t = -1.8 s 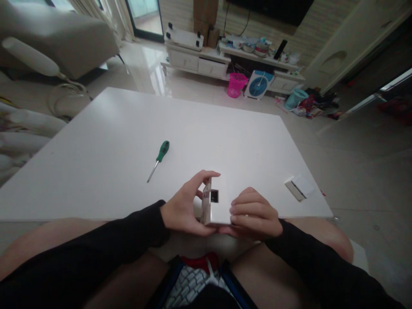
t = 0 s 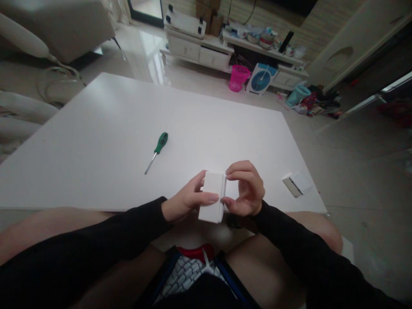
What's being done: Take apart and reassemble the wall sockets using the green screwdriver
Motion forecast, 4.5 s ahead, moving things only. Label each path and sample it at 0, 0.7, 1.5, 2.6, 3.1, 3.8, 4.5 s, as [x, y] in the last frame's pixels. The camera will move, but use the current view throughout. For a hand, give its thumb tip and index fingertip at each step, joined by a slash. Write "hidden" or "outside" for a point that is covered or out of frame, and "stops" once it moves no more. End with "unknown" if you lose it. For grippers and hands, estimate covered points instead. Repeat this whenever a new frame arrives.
white wall socket box: [212, 197] [215, 206] [214, 223] [208, 229] [211, 231] stops
left hand: [223, 199]/[218, 182] [227, 205]/[226, 193] [224, 220]/[225, 215] unknown
right hand: [223, 199]/[227, 180] [224, 196]/[225, 197] [203, 237]/[223, 232] [214, 226]/[228, 232] [213, 218]/[223, 222] [213, 220]/[221, 226] [211, 221]/[216, 228]

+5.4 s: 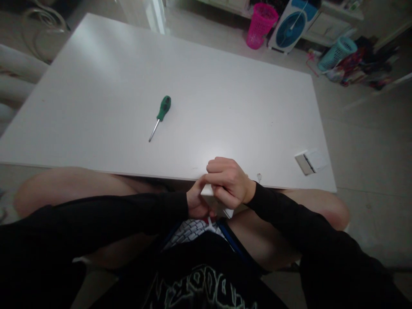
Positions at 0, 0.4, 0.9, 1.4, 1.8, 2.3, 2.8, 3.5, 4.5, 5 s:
white wall socket box: [214, 203] [215, 202] [216, 203] [214, 200] [222, 178] [223, 169] [225, 174] [227, 185] [226, 187] [230, 192]
right hand: [213, 189]/[216, 195] [215, 188]/[217, 194] [213, 186]/[223, 194] [213, 181]/[221, 188] [243, 143]/[251, 147] [226, 184]/[233, 176] [227, 182]/[236, 181] [231, 189]/[238, 195] [228, 193]/[242, 197] unknown

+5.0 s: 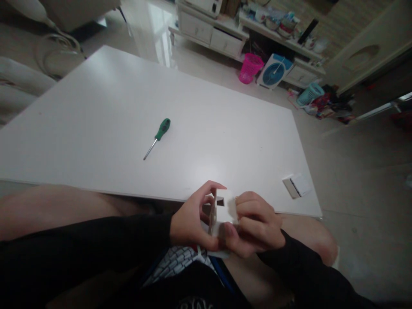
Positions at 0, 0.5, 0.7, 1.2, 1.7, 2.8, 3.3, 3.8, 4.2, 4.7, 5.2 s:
white wall socket box: [223, 217] [220, 234] [204, 293] outside outside outside outside outside outside outside outside
left hand: [221, 247]/[225, 195] [219, 265]/[222, 213] outside/[210, 266] outside outside outside outside outside outside outside outside

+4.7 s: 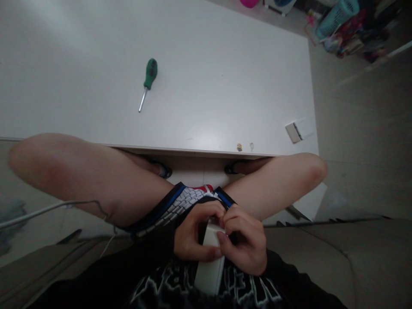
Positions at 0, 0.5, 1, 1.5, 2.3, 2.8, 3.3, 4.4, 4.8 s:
white wall socket box: [210, 257] [209, 259] [209, 259] [210, 258] [205, 260] [203, 258] [201, 257] [204, 257] [205, 258]
right hand: [218, 231]/[225, 240] [219, 230]/[224, 241] [218, 233]/[223, 243] [232, 242]/[229, 243] [205, 250]/[217, 259] [204, 248]/[215, 255] [200, 247]/[209, 255] [212, 252]/[218, 257] [213, 252]/[218, 258]

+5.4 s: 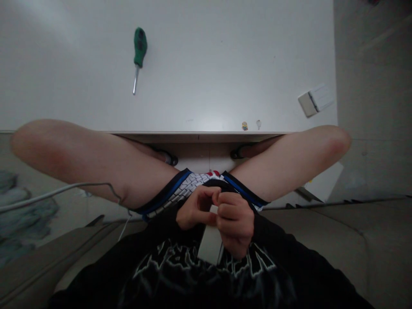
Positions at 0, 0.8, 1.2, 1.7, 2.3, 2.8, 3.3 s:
white wall socket box: [211, 237] [211, 240] [208, 221] [214, 201] [210, 175] [208, 160] [212, 163]
left hand: [228, 225]/[212, 210] [226, 229]/[210, 214] [213, 203]/[209, 199] [213, 195]/[215, 172] [201, 157]/[221, 162] [205, 149]/[214, 144] [208, 154]/[216, 147]
right hand: [221, 231]/[227, 240] [222, 236]/[225, 246] [234, 211]/[237, 198] [213, 207]/[219, 180] [212, 198]/[220, 158] [234, 160]/[225, 146] [219, 192]/[224, 140]

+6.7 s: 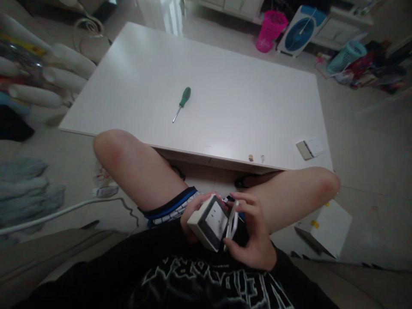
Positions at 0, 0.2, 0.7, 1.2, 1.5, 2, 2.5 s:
white wall socket box: [210, 222] [208, 215] [212, 185] [231, 129] [217, 113] [202, 108] [217, 124]
white square socket cover frame: [233, 222] [261, 211] [280, 183] [271, 139] [247, 123] [238, 100] [241, 89]
left hand: [213, 192]/[220, 199] [207, 188]/[216, 192] [213, 159]/[220, 165] [226, 109]/[238, 112] [222, 93]/[231, 101] [208, 84]/[220, 97] [226, 113]/[228, 121]
right hand: [225, 237]/[233, 210] [263, 225]/[267, 187] [308, 186]/[278, 160] [266, 138]/[273, 128] [242, 127]/[250, 112] [236, 104]/[241, 94] [219, 134]/[213, 102]

